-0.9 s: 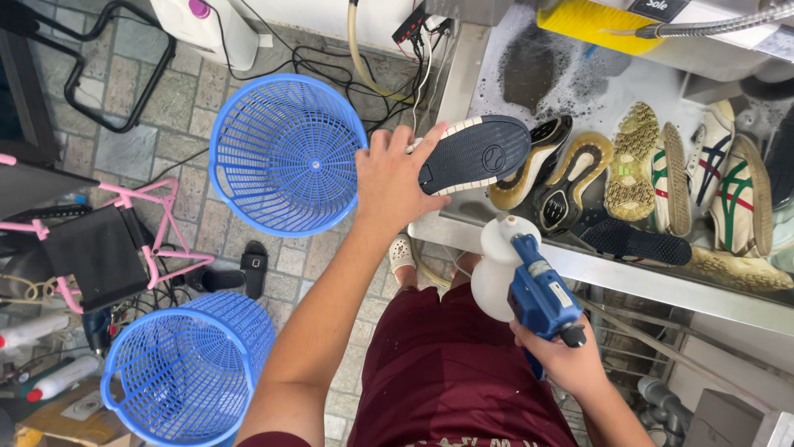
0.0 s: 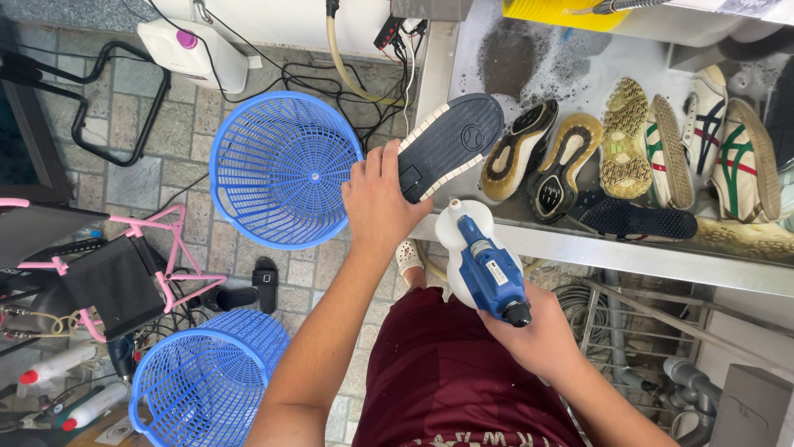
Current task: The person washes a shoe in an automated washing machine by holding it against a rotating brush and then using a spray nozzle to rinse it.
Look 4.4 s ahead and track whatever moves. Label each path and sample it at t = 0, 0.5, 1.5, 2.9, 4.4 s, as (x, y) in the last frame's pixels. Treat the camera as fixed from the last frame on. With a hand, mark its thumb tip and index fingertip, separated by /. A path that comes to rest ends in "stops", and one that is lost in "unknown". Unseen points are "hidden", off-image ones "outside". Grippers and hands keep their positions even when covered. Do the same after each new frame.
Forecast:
blue spray gun with white bottle: (481, 262) (479, 258) (473, 262) (494, 273) (494, 268)
left hand: (425, 201)/(394, 142) (429, 202)/(391, 141) (420, 212)/(376, 160) (443, 191)/(416, 157) (442, 194)/(414, 162)
right hand: (482, 315)/(488, 295) (477, 311)/(484, 289) (477, 319)/(481, 298) (497, 327)/(504, 309) (494, 321)/(505, 306)

